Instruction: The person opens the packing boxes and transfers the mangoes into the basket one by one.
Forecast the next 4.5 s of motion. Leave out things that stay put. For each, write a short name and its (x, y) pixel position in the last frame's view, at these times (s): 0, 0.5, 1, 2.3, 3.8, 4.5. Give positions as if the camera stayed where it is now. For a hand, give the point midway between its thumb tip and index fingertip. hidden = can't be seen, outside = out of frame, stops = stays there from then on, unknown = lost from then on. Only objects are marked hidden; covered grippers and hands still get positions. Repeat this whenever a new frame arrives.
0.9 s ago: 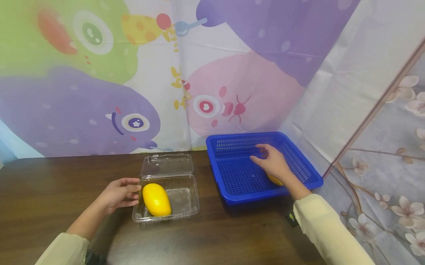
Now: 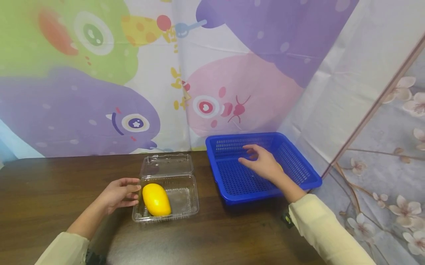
right hand: (238, 152) (229, 154) (219, 157) (196, 165) (174, 179) (168, 186)

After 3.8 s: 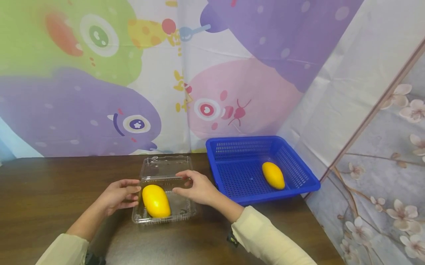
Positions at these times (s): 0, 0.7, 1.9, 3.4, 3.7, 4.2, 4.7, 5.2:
yellow mango: (156, 202) (156, 202) (156, 202) (155, 201) (155, 200) (154, 199) (159, 195) (166, 189)
right hand: (175, 181) (168, 187) (159, 190) (152, 192) (152, 193) (152, 193) (157, 189) (163, 182)

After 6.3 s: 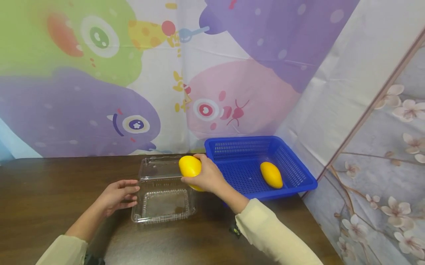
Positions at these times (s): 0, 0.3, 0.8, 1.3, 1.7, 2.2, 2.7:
yellow mango: (193, 172) (203, 169) (222, 166) (235, 168) (247, 171) (251, 173) (253, 176)
right hand: (188, 165) (197, 162) (215, 159) (229, 160) (240, 164) (245, 165) (246, 170)

